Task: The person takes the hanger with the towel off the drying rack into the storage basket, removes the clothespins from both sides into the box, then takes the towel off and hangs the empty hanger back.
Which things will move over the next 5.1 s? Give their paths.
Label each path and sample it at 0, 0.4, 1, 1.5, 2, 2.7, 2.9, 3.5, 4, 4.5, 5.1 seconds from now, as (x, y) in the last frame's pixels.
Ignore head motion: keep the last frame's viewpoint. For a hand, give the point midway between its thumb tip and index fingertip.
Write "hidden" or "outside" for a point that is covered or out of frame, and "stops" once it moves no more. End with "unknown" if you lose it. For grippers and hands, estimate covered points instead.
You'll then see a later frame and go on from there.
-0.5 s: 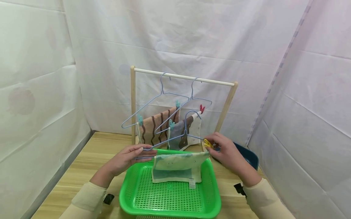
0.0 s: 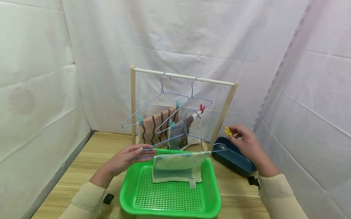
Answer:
yellow clothespin: (228, 131) (232, 129) (230, 132) (224, 140) (221, 147) (221, 149) (221, 149) (222, 152) stops
right hand: (228, 133) (233, 131) (229, 134) (226, 142) (224, 148) (226, 151) (225, 151) (225, 150) (227, 144) (234, 138) (205, 145)

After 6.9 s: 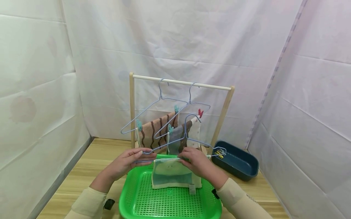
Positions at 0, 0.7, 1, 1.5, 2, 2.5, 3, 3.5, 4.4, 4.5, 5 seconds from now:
cream and light blue towel: (177, 173) (177, 173) (177, 172) (177, 172) (176, 171) (176, 170) (177, 172) (179, 173) (185, 171) (185, 171) (188, 168)
right hand: (178, 162) (177, 161) (177, 160) (177, 159) (178, 158) (179, 159) (180, 160) (184, 159) (192, 154) (193, 153) (197, 149)

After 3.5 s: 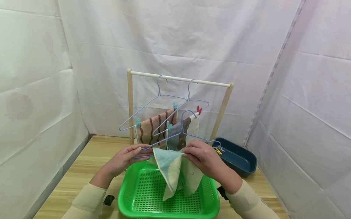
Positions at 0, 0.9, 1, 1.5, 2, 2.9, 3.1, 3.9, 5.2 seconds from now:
cream and light blue towel: (178, 170) (183, 168) (184, 168) (187, 165) (188, 163) (195, 165) (193, 168) (190, 173) (175, 179)
right hand: (182, 156) (191, 151) (191, 151) (195, 146) (199, 143) (201, 141) (202, 141) (196, 147) (174, 163)

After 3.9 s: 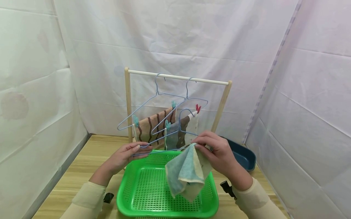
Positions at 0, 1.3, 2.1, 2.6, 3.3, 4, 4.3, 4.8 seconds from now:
blue wire hanger: (178, 141) hidden (179, 141) (179, 140) (179, 139) (179, 139) (178, 138) (176, 133)
cream and light blue towel: (187, 172) (173, 178) (164, 186) stops
right hand: (194, 146) (172, 162) (162, 170) (161, 172) (163, 175) (163, 175) (163, 171) (173, 165)

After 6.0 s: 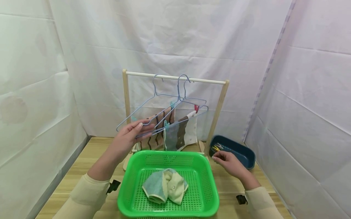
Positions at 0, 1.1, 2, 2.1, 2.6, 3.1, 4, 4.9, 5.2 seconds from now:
blue wire hanger: (177, 113) (198, 101) (202, 105) (202, 106) (203, 112) (203, 113) (203, 113) (207, 113) (207, 113)
left hand: (147, 123) (171, 108) (178, 110) (179, 111) (181, 116) (181, 118) (182, 120) (178, 125) (164, 121)

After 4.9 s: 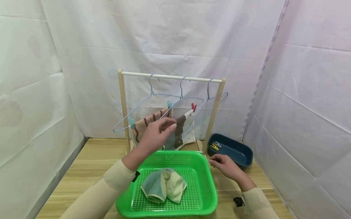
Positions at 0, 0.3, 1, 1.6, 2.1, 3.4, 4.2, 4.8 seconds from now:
blue wire hanger: (179, 109) (179, 109) (179, 109) (180, 109) (180, 109) (178, 107) (170, 104) (164, 109)
gray, brown and white towel with clothespins: (180, 132) (180, 132) (180, 132) (180, 131) (180, 131) (176, 129) (170, 127) (164, 132)
left hand: (175, 124) (161, 121) (155, 122) (158, 122) (158, 122) (154, 117) (141, 117) (128, 125)

